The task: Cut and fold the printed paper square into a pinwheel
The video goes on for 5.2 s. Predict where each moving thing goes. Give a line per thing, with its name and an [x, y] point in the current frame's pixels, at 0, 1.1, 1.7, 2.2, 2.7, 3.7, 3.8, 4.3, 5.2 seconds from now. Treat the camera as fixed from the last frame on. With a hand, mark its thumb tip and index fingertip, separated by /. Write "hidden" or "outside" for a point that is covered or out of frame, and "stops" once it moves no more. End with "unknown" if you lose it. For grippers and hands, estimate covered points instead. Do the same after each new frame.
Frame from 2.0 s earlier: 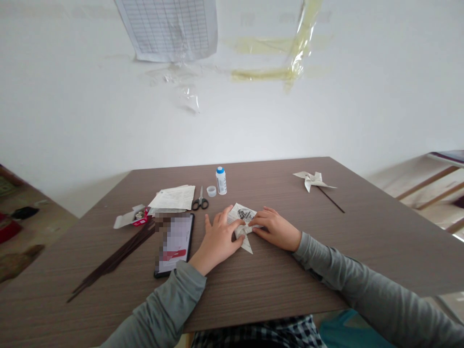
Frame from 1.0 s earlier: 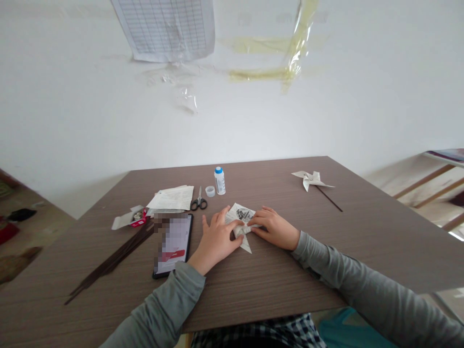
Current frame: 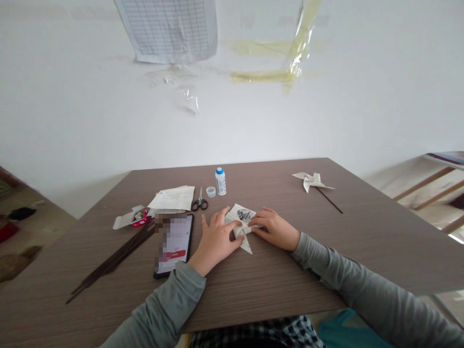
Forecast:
left hand: [240, 237]/[240, 228] [240, 237]/[239, 226] [239, 237]/[244, 229] [239, 237]/[241, 224] [234, 235]/[234, 224] [236, 235]/[240, 223] [237, 235]/[241, 223] [238, 236]/[243, 226] [229, 239]/[234, 222]
right hand: [251, 229]/[246, 229] [252, 229]/[246, 229] [252, 229]/[245, 230] [251, 229]/[246, 229] [254, 221]/[247, 222] [251, 233]/[246, 225] [251, 233]/[247, 226] [251, 232]/[247, 227] [248, 213]/[242, 205]

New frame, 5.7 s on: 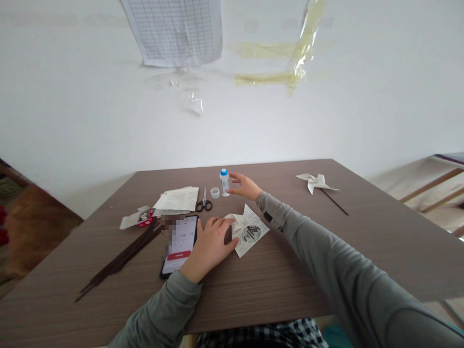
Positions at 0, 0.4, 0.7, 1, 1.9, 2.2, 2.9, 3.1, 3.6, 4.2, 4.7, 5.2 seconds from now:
folded printed paper pinwheel: [246, 228] [244, 228] [245, 228] [246, 228] [250, 227] [251, 228] [256, 227] [257, 226] stops
glue bottle with blue top: [225, 183] [224, 182] [229, 182] [241, 183] [267, 199] [267, 198] [275, 197] [276, 198] [270, 202] [264, 207] stops
left hand: [233, 238]/[236, 223] [231, 237]/[236, 225] [233, 236]/[235, 225] [236, 236]/[237, 224] [240, 237]/[242, 225] [241, 237]/[243, 225] [245, 239]/[247, 225] [248, 238]/[248, 224] [252, 237]/[253, 223] stops
right hand: [225, 193]/[224, 175] [221, 187]/[222, 174] [225, 183]/[227, 177] [236, 185]/[238, 177] [265, 203]/[273, 201] [270, 206]/[260, 203] [279, 199]/[266, 191] [273, 201]/[268, 187] [260, 209]/[262, 209] [255, 215]/[263, 215] stops

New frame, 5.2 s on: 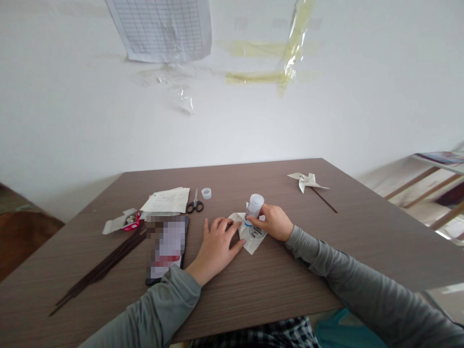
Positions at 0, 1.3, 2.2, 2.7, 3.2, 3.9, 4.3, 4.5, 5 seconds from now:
folded printed paper pinwheel: [249, 230] [251, 227] [248, 227] [240, 228] [234, 227] [234, 227] [235, 227] [238, 228] [241, 226]
glue bottle with blue top: [254, 210] [267, 198] [260, 195] [244, 187] [231, 185] [214, 183] stops
left hand: [239, 240]/[241, 224] [239, 240]/[241, 225] [235, 241]/[239, 227] [226, 241]/[232, 226] [220, 239]/[226, 225] [220, 239]/[225, 225] [221, 239]/[227, 225] [226, 239]/[229, 226] [232, 240]/[232, 226]
right hand: [244, 218]/[253, 218] [255, 204]/[255, 193] [262, 198]/[252, 191] [245, 190]/[236, 188] unknown

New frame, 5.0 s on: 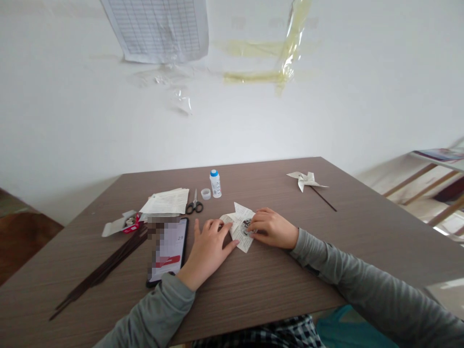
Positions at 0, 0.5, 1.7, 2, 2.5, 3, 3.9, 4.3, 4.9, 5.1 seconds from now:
right hand: [248, 234]/[245, 235] [247, 244]/[247, 234] [252, 230]/[247, 233] [248, 226]/[246, 231] [248, 223]/[244, 223] [247, 223]/[243, 227] [245, 227]/[241, 227] stops

